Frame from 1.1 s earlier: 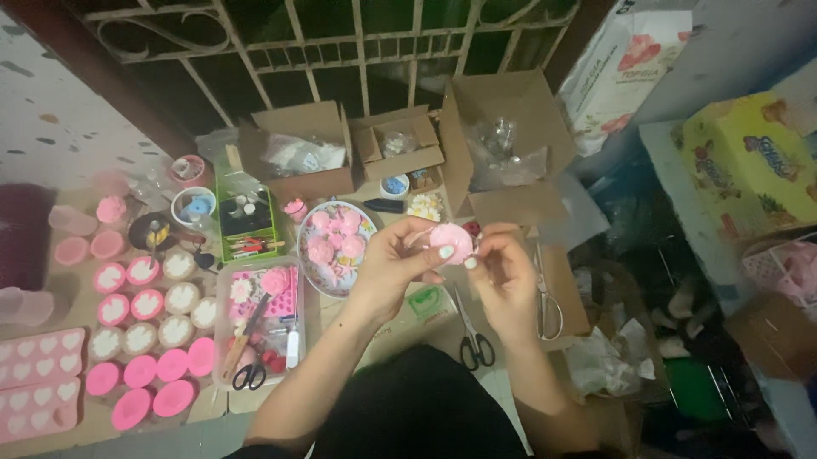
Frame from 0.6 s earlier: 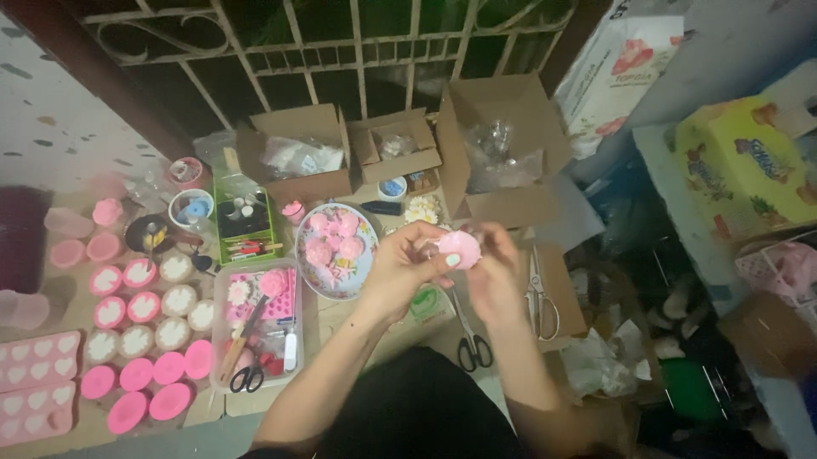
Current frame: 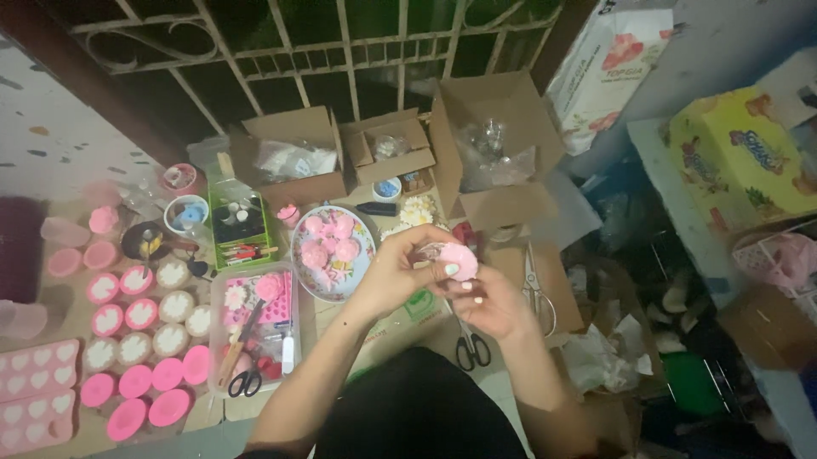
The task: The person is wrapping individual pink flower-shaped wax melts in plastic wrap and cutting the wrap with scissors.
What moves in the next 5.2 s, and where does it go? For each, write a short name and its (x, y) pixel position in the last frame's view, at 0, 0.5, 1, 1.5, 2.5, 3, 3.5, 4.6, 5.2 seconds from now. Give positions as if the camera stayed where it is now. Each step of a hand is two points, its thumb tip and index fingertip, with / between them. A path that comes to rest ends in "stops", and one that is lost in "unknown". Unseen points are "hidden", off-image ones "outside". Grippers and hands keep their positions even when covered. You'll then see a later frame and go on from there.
pink flower-shaped wax melt: (457, 261) (458, 247) (447, 251) (447, 261) (434, 286) (323, 240) (309, 238) stops
roll of plastic wrap with green print: (401, 324) (401, 324) (401, 324) (401, 324) (401, 324) (401, 324) (401, 324) (411, 287) (424, 268)
left hand: (451, 269)/(457, 249) (455, 268)/(435, 197) (448, 263)/(421, 209) (448, 269)/(434, 212) (429, 293)/(432, 280) (334, 238)/(326, 232) (309, 253)/(307, 252) (341, 393)/(343, 390) (278, 396)/(278, 403)
right hand: (464, 269)/(448, 267) (474, 262)/(474, 247) (467, 250)/(467, 227) (466, 240)/(447, 239) (434, 310)/(430, 319) (479, 340)/(472, 342) (469, 319)/(472, 323) (436, 291)/(445, 277) (438, 286)/(445, 273)

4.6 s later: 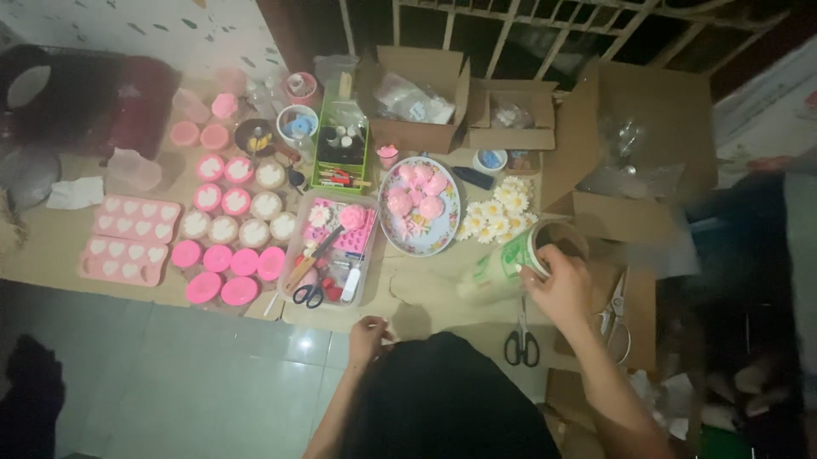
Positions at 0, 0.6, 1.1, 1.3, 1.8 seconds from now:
roll of plastic wrap with green print: (517, 263) (530, 246) stops
left hand: (386, 325)/(388, 323) (330, 305)/(327, 311) (352, 307)/(358, 315) (364, 308)/(363, 308) (402, 237)/(418, 222)
right hand: (522, 271)/(537, 261) (527, 267)/(539, 257) (525, 263)/(531, 242) (552, 245)/(554, 227) (410, 238)/(401, 221)

